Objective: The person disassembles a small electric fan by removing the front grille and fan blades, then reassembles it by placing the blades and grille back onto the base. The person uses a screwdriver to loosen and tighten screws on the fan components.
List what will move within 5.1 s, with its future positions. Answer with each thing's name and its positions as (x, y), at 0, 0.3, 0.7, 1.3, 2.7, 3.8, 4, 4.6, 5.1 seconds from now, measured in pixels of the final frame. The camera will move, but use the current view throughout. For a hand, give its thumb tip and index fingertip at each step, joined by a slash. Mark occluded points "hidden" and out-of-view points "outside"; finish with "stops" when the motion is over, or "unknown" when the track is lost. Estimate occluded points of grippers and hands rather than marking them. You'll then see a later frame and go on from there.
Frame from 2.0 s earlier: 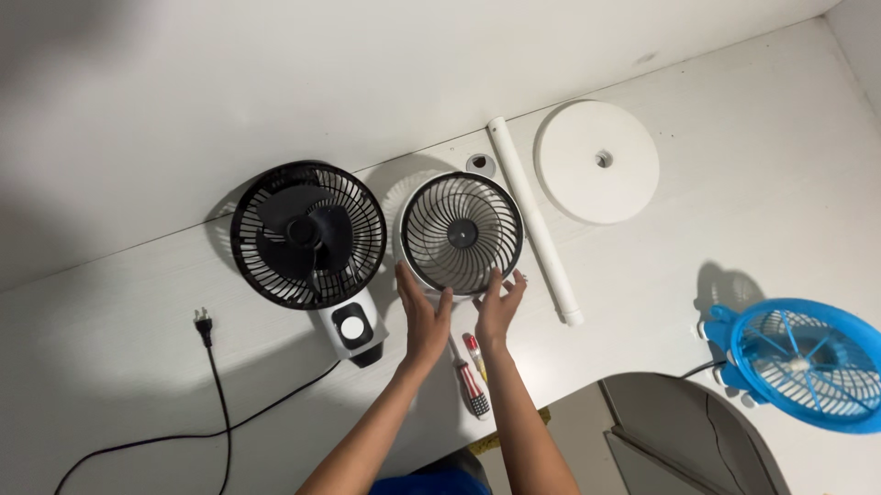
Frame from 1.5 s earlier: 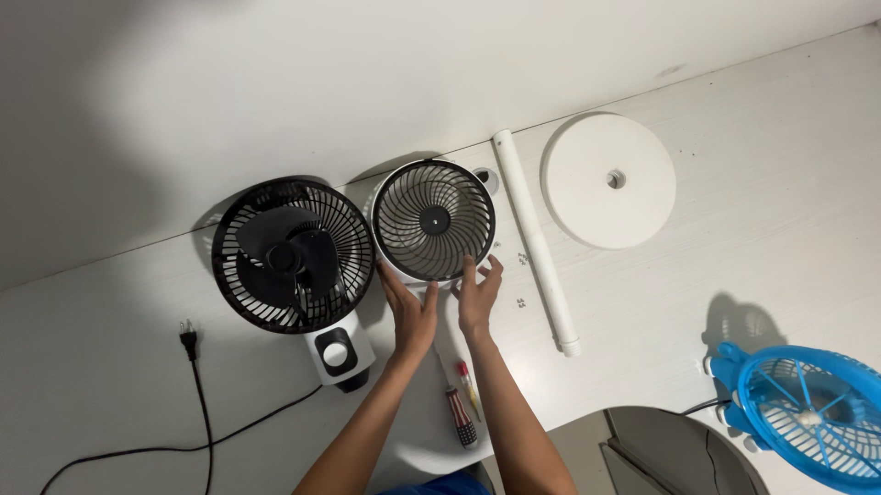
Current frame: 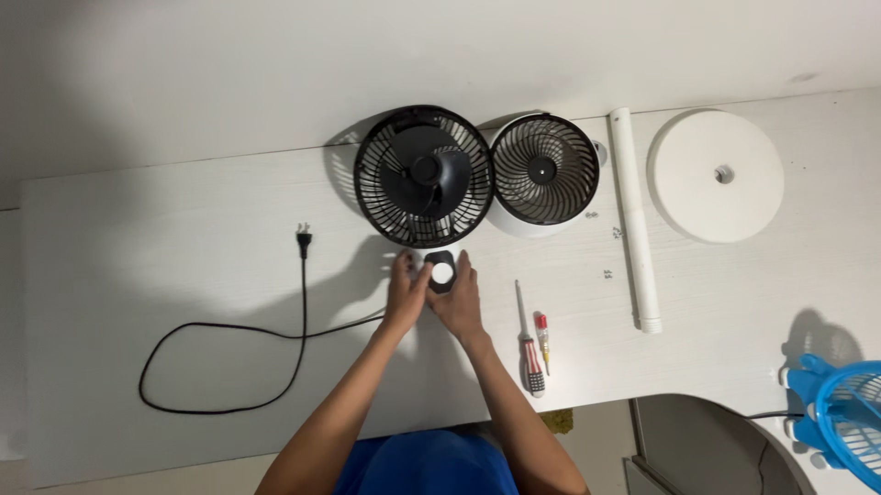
black and white fan body with blades: (425, 186) (425, 186) (430, 232) (445, 303) (442, 336) (418, 302) (420, 304) (429, 314) (442, 313)
left hand: (431, 263)/(410, 247) (436, 270)/(411, 251) (418, 283)/(394, 267) (414, 317)/(406, 292) (403, 309)/(409, 278) (398, 306)/(407, 277) (399, 304)/(407, 278) (394, 301)/(400, 276) (398, 329)/(395, 293)
right hand: (421, 286)/(468, 252) (425, 293)/(468, 261) (423, 328)/(471, 298) (434, 397)/(482, 365) (440, 334)/(471, 311) (437, 324)/(459, 295) (435, 324)/(463, 285) (445, 398)/(491, 376) (432, 394)/(484, 367)

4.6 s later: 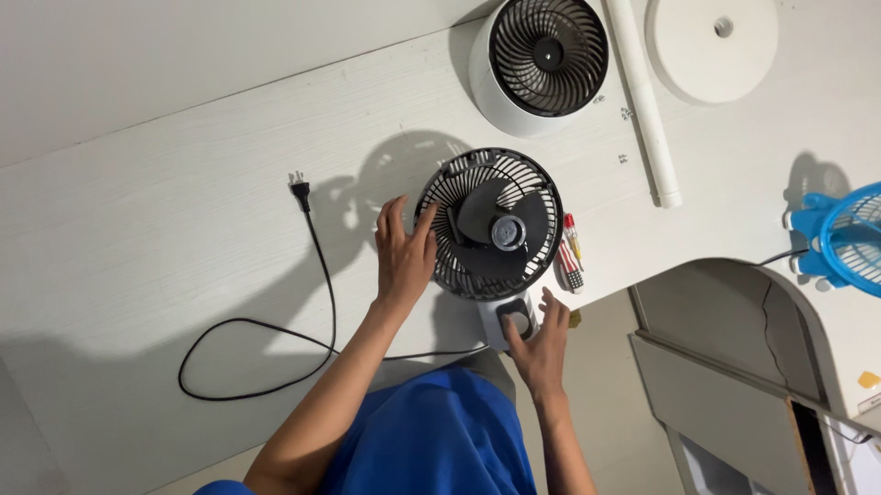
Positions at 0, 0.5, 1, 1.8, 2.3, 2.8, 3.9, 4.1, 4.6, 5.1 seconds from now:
black and white fan body with blades: (490, 234) (490, 226) (480, 217) (495, 222) (478, 225) (481, 222) (495, 222) (498, 220) (496, 220) (513, 218)
left hand: (431, 234)/(433, 207) (441, 262)/(433, 225) (451, 269)/(442, 239) (516, 218)/(517, 195) (488, 212)/(487, 188) (494, 211)/(481, 181) (509, 215)/(499, 179) (509, 217)/(500, 181) (510, 215)/(501, 171) (444, 207)/(447, 187)
right hand: (504, 317)/(546, 286) (486, 318)/(532, 280) (477, 307)/(526, 269) (546, 219)/(540, 205) (501, 223)/(491, 208) (489, 217)/(487, 205) (510, 217)/(507, 202) (510, 215)/(506, 201) (524, 216)/(516, 199) (549, 235)/(548, 215)

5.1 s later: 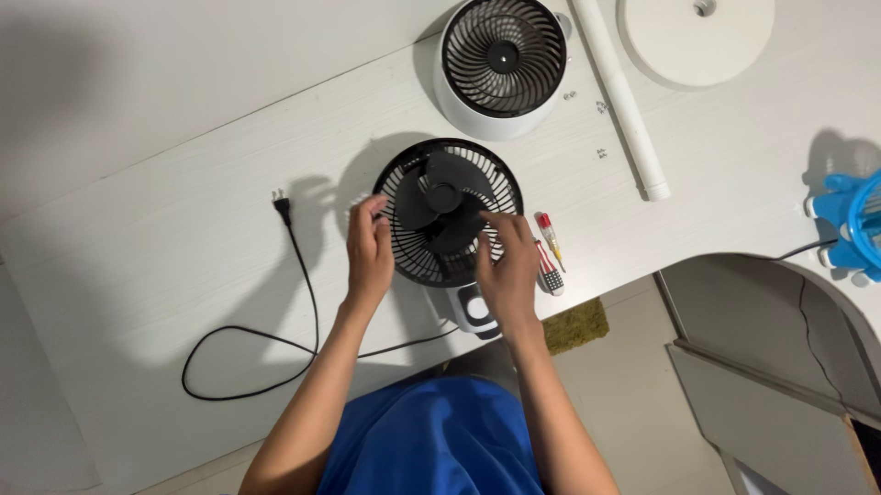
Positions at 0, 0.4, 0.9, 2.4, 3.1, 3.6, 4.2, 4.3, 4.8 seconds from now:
black and white fan body with blades: (450, 223) (455, 226) (463, 226) (459, 223) (465, 225) (462, 226) (466, 231) stops
left hand: (383, 217)/(385, 196) (429, 230)/(429, 209) (447, 226)/(437, 209) (421, 187)/(443, 182) (446, 205)/(445, 207) (445, 204)/(448, 203) (442, 210)/(438, 213) (442, 208)/(439, 211) (450, 203)/(448, 206)
right hand: (485, 239)/(483, 218) (453, 221)/(448, 184) (463, 205)/(471, 173) (455, 212)/(471, 179) (449, 212)/(469, 177) (474, 282)/(473, 278) (481, 274)/(478, 260) (479, 272)/(478, 254) (476, 266)/(478, 248)

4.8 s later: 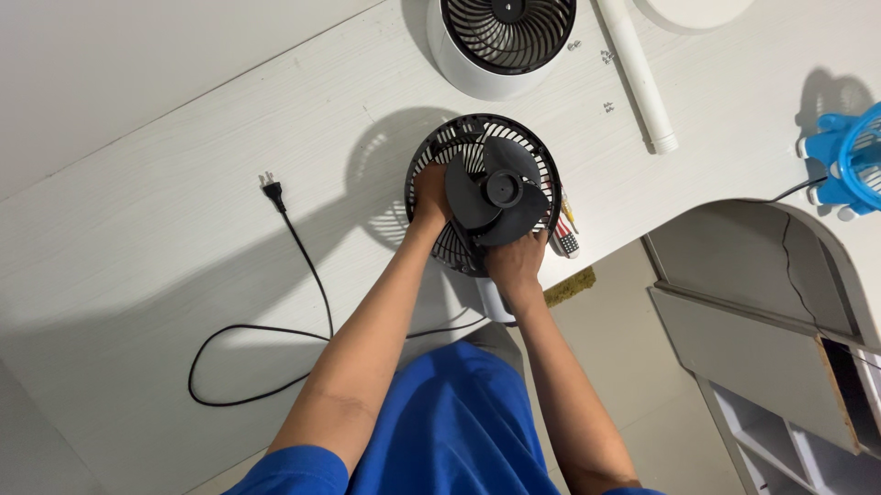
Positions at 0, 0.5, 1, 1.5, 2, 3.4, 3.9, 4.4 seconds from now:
left hand: (461, 176)/(458, 179) (462, 178)/(456, 184) (458, 177)/(459, 180) (457, 187)/(455, 184) (445, 185)/(440, 184) (456, 189)/(446, 187) (457, 190)/(447, 186) (449, 191)/(449, 183)
right hand: (495, 242)/(496, 223) (493, 239)/(494, 222) (503, 247)/(501, 234) (490, 299)/(525, 259) (481, 305)/(522, 260) (479, 307)/(526, 265) (479, 307)/(526, 266) (482, 313)/(531, 271)

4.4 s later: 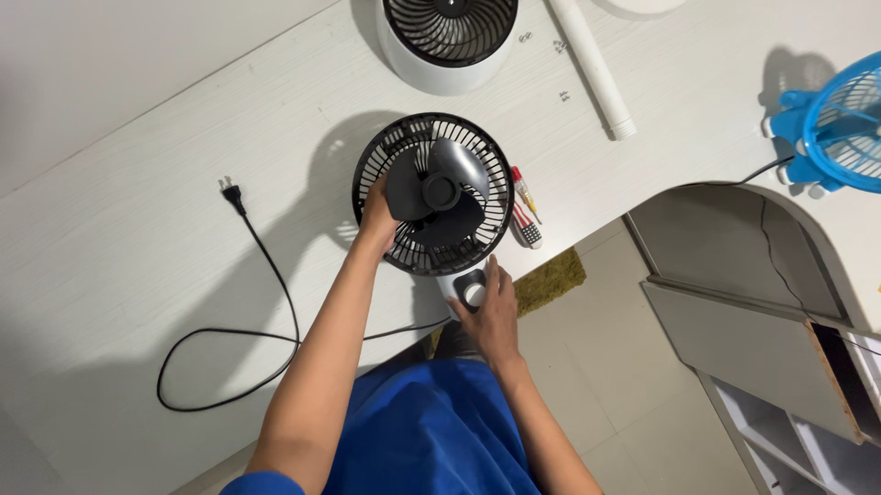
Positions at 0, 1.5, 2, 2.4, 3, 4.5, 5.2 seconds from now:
black and white fan body with blades: (435, 203) (435, 226) stops
screwdriver with stars-and-stripes handle: (524, 224) (524, 224) (524, 224) (524, 224) (524, 224) (527, 256) (505, 355)
small metal screw: hidden (572, 110) (574, 115) (575, 119) (579, 157) hidden (475, 287)
left hand: (412, 182)/(414, 174) (563, 146)/(567, 135) (558, 139)/(561, 129) (556, 140)/(561, 128) (568, 161)/(573, 157) (501, 300)/(508, 291) (470, 281)/(481, 278)
right hand: (449, 299)/(494, 255) (572, 162)/(578, 143) (578, 128)/(576, 121) (577, 128)/(574, 124) (580, 161)/(572, 164) (522, 281)/(534, 272) (506, 376)/(517, 370)

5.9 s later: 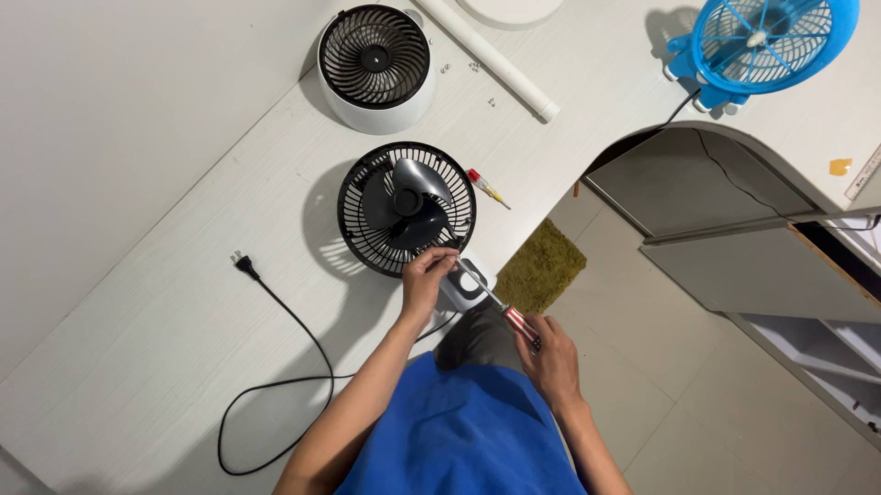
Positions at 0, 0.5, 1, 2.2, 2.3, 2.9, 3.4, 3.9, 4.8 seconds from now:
screwdriver with stars-and-stripes handle: (507, 312) (491, 298) (483, 284) (469, 256) (468, 255) (462, 242) (463, 238) (455, 223) (441, 196)
small metal screw: (457, 258) (444, 245) hidden hidden hidden hidden hidden hidden hidden
left hand: (452, 258)/(458, 254) (444, 248)/(447, 242) (444, 249)/(447, 242) (410, 210)/(419, 190) (410, 207)/(420, 188) (413, 201)/(426, 182) (413, 201)/(426, 180) (414, 203)/(427, 182) (409, 205)/(426, 190)
right hand: (516, 333)/(525, 320) (498, 321)/(509, 308) (490, 309)/(502, 297) (476, 278)/(491, 272) (475, 276)/(488, 270) (469, 263)/(484, 258) (469, 255)/(482, 247) (463, 243)/(470, 228) (449, 216)/(435, 191)

